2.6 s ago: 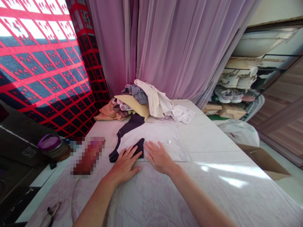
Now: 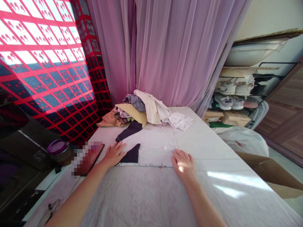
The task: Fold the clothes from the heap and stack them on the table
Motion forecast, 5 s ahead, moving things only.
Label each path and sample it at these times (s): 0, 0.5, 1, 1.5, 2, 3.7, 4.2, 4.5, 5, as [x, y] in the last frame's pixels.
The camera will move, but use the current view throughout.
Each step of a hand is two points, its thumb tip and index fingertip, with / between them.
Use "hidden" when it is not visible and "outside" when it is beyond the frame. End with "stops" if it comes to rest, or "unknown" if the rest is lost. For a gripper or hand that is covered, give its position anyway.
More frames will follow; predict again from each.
white T-shirt with navy sleeves and collar: [148, 146] [148, 145] [148, 145] [147, 145] [147, 146] [147, 148] [146, 153] stops
left hand: [125, 152]/[125, 145] [122, 146]/[121, 142] [122, 148]/[118, 141] [122, 148]/[120, 141] [122, 148]/[119, 141] [130, 127]/[129, 127] [124, 146]/[128, 145] [124, 145]/[127, 143] [125, 150]/[128, 149]
right hand: [174, 157]/[172, 153] [174, 157]/[172, 154] [174, 157]/[172, 153] [174, 157]/[172, 154] [174, 157]/[172, 154] [173, 134]/[171, 133] [176, 144]/[172, 143] stops

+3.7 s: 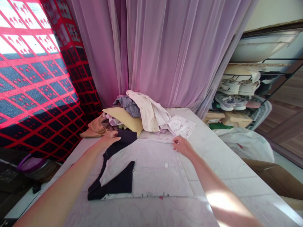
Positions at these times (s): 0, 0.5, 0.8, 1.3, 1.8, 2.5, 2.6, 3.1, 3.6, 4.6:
white T-shirt with navy sleeves and collar: [143, 165] [142, 173] [142, 173] [142, 174] [139, 173] [142, 173] [143, 174] [143, 172] stops
left hand: [122, 138]/[121, 138] [113, 166]/[118, 164] [113, 166]/[118, 160] [113, 174]/[118, 170] [103, 159]/[110, 151] [104, 155]/[109, 153] [104, 155]/[109, 153] [104, 152]/[109, 151] [122, 157]/[125, 153] [129, 161]/[133, 156]
right hand: [173, 144]/[171, 143] [179, 159]/[173, 157] [180, 159]/[174, 156] [181, 161]/[174, 158] [143, 180]/[136, 171] [117, 183]/[113, 184] [116, 186]/[113, 186] [126, 176]/[122, 172] [180, 151]/[181, 148] [172, 150]/[170, 146]

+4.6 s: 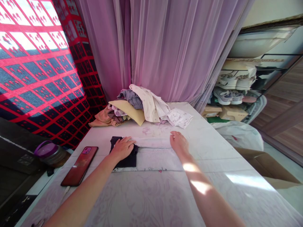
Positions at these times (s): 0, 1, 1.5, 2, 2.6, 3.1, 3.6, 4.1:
left hand: [133, 145]/[136, 142] [129, 161]/[131, 151] [117, 160]/[122, 158] [119, 140]/[125, 136] [130, 144]/[131, 139] [135, 147]/[132, 138] [144, 150]/[141, 141] [154, 156]/[151, 146]
right hand: [170, 137]/[168, 134] [162, 147]/[164, 140] [132, 160]/[129, 157] [133, 142]/[134, 146] [133, 146]/[132, 141] [145, 158]/[145, 148] [164, 154]/[164, 146] [177, 149]/[179, 144]

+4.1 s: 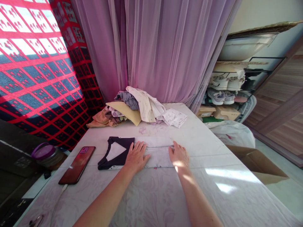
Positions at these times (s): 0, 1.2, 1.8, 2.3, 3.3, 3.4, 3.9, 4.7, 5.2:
white T-shirt with navy sleeves and collar: [140, 153] [138, 153] [136, 154] [132, 149] [121, 153] [121, 153] [120, 152] [126, 153] [144, 129]
left hand: [150, 154]/[147, 144] [156, 153]/[158, 145] [164, 144]/[163, 138] [140, 135]/[140, 133] [108, 145]/[109, 143] [108, 146]/[109, 143] [108, 147]/[110, 139] [122, 147]/[121, 140] [111, 144]/[112, 138]
right hand: [171, 147]/[173, 142] [173, 138]/[169, 141] [178, 138]/[166, 136] [178, 141]/[166, 137] [144, 149]/[142, 147] [140, 149]/[137, 146] [119, 154]/[124, 144] [131, 146]/[132, 143] [141, 122]/[141, 119]

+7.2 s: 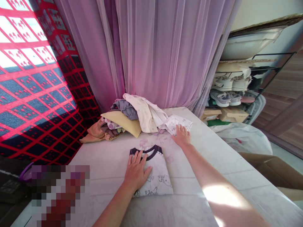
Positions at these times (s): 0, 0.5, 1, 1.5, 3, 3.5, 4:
pale pink patterned pants: [178, 124] [175, 126] [158, 146] [149, 159] [164, 71] [162, 125] [153, 164]
left hand: [150, 167]/[147, 155] [149, 167]/[147, 155] [155, 153]/[152, 147] [137, 148]/[143, 148] [149, 149]/[168, 154] [108, 145]/[107, 140] [98, 171]/[97, 165]
right hand: [173, 135]/[176, 126] [179, 123]/[179, 127] [157, 135]/[154, 137] [148, 155]/[141, 152] outside [222, 108]/[220, 104] [210, 156]/[212, 149]

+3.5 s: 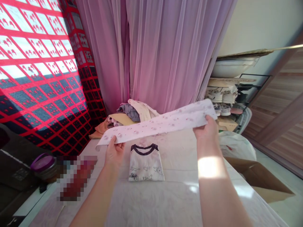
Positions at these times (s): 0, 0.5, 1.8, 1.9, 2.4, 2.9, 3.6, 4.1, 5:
pale pink patterned pants: [159, 124] [151, 155] [148, 157] [148, 157] [147, 156] [146, 157] [157, 154] [162, 156] [167, 152]
left hand: [117, 139]/[115, 135] [105, 161]/[104, 156] [98, 159]/[100, 153] [97, 158]/[100, 153] [97, 158]/[99, 152] [96, 159]/[99, 152] [125, 141]/[128, 137] [132, 153]/[132, 151] [148, 144]/[146, 148]
right hand: [204, 116]/[204, 112] [198, 155]/[201, 150] [172, 168]/[169, 169] [173, 167]/[170, 166] [172, 159]/[172, 151] unknown

